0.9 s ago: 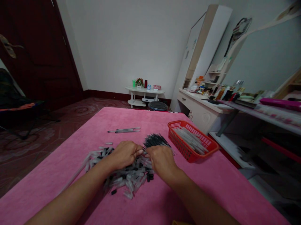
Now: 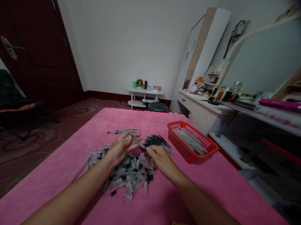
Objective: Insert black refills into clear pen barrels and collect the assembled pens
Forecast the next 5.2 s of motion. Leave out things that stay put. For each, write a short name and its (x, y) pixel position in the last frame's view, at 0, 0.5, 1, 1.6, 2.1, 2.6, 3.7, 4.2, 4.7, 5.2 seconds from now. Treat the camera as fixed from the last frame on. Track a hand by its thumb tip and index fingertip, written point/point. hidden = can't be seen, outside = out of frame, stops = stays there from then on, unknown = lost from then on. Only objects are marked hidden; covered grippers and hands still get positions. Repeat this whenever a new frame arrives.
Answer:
clear pen with black refill: (137, 142) (137, 142) (136, 142) (137, 142) (137, 142) (137, 143) (137, 143) (136, 143) (131, 135) (159, 145)
left hand: (134, 137)/(132, 135) (135, 138)/(132, 136) (134, 138)/(132, 137) (135, 138)/(132, 137) (134, 138)/(132, 137) (134, 138)/(132, 137) (131, 136)/(129, 135) (136, 137)/(134, 136) (125, 125)/(124, 126) (129, 131)/(129, 131)
right hand: (147, 149)/(146, 157) (148, 151)/(147, 153) (147, 151)/(147, 151) (147, 152)/(147, 154) (146, 151)/(147, 150) (147, 151)/(147, 153) (146, 156)/(146, 155) (142, 157)/(141, 154) (150, 155)/(148, 158) (156, 147)/(158, 146)

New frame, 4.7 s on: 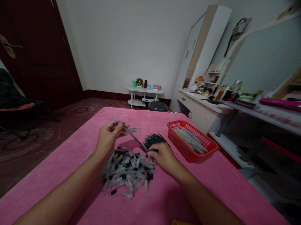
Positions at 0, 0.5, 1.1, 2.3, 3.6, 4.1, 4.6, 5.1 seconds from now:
clear pen with black refill: (131, 134) (160, 144) (178, 126) hidden hidden hidden hidden hidden
clear pen with black refill: hidden hidden hidden (131, 139) (145, 150) (142, 149) (129, 135) (137, 143)
left hand: (125, 124)/(124, 125) (129, 130)/(129, 130) (135, 134)/(135, 133) (125, 140)/(127, 138) (138, 148)/(143, 146) (130, 151)/(135, 152) (128, 131)/(124, 130) (133, 136)/(130, 135)
right hand: (150, 154)/(148, 157) (156, 146)/(158, 145) (184, 130)/(183, 130) (160, 142)/(159, 141) (147, 150)/(148, 155) (150, 154)/(150, 158) (139, 166)/(139, 162) (146, 151)/(146, 156)

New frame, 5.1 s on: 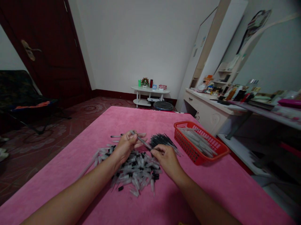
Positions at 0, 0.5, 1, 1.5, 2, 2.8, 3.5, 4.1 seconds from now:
clear pen with black refill: (143, 142) (143, 141) (143, 142) (143, 141) (143, 142) (142, 141) (142, 142) (170, 145)
left hand: (140, 135)/(137, 134) (139, 135)/(136, 134) (139, 135)/(137, 134) (139, 135)/(136, 134) (140, 134)/(137, 134) (136, 132)/(134, 133) (141, 135)/(138, 137) (131, 128)/(129, 129)
right hand: (153, 150)/(152, 155) (152, 149)/(153, 153) (153, 150)/(153, 153) (152, 149)/(153, 154) (153, 151)/(153, 154) (153, 154)/(154, 155) (150, 155)/(149, 155) (168, 149)/(169, 148)

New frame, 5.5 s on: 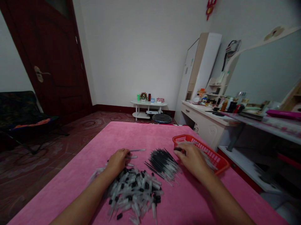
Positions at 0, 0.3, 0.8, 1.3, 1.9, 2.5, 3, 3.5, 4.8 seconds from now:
clear pen with black refill: (130, 157) (143, 159) (152, 167) (150, 171) (133, 148) (142, 158) stops
left hand: (126, 159)/(130, 156) (132, 163)/(141, 159) (145, 166)/(152, 165) (141, 175)/(149, 173) (135, 150)/(136, 150) (137, 151)/(135, 149) stops
right hand: (176, 151)/(174, 151) (156, 169)/(154, 159) (153, 164)/(154, 177) (151, 176)/(155, 183) (146, 184)/(145, 178) (152, 166)/(152, 175) (152, 167)/(152, 171) stops

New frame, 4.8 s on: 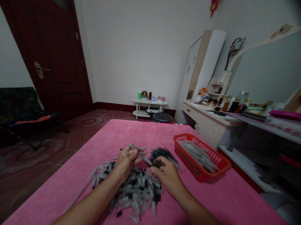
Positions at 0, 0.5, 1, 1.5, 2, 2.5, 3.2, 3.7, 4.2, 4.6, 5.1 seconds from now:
clear pen with black refill: (143, 158) (142, 157) (130, 150) (133, 150) (135, 148) (137, 154) (142, 162) (177, 141) hidden hidden hidden
pile of clear and black pen caps: (136, 191) (136, 191) (136, 191) (136, 191) (136, 191) (136, 191) (136, 191) (127, 185) (123, 186) (124, 192) (121, 186)
left hand: (140, 150)/(136, 148) (139, 149)/(136, 148) (127, 142)/(125, 142) (140, 150)/(143, 147) (138, 147)/(138, 150) (145, 154)/(145, 158) (137, 147)/(144, 141) (163, 194)/(167, 179) (150, 196)/(153, 188) (137, 188)/(143, 182) (102, 172)/(109, 159)
right hand: (152, 167)/(153, 168) (152, 168)/(153, 171) (154, 173)/(153, 176) (156, 162)/(156, 167) (149, 175)/(147, 177) (151, 170)/(153, 175) (152, 168)/(149, 169) (183, 150)/(182, 151) (174, 154)/(174, 157) (149, 180)/(145, 180) (151, 170)/(149, 171)

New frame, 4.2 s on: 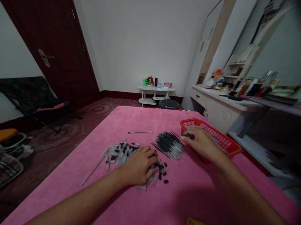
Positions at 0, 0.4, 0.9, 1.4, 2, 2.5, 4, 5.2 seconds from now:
clear pen with black refill: (140, 132) (140, 132) (140, 132) (140, 132) (143, 132) (156, 143) (147, 137) (150, 138)
pile of clear and black pen caps: (132, 161) (133, 166) (130, 162) (131, 162) (139, 164) stops
left hand: (157, 172)/(160, 166) (145, 164)/(150, 160) (113, 150)/(119, 140) (115, 145)/(118, 139) (140, 136)/(142, 132) (147, 140)/(152, 141) (144, 131)/(141, 130) (146, 133)/(143, 131)
right hand: (182, 137)/(181, 140) (156, 159)/(152, 159) (158, 151)/(156, 151) (155, 153)/(153, 153) (155, 154)/(153, 154) unknown

